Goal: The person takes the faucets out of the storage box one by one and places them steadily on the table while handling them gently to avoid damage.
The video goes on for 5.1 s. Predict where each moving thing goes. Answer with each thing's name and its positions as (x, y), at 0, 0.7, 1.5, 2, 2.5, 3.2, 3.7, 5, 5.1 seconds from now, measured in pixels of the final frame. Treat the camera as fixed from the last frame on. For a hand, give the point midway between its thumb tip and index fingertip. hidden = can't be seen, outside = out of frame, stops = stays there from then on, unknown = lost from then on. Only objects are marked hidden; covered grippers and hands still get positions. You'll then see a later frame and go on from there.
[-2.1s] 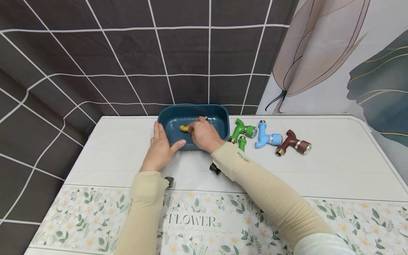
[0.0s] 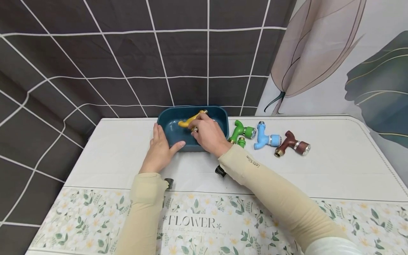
yellow faucet: (193, 122) (194, 121) (197, 124) (199, 128) (205, 129) (215, 132) (226, 135) (248, 153) (249, 153)
right hand: (192, 131) (194, 132) (198, 135) (201, 140) (207, 143) (219, 148) (230, 153) (254, 169) (256, 170)

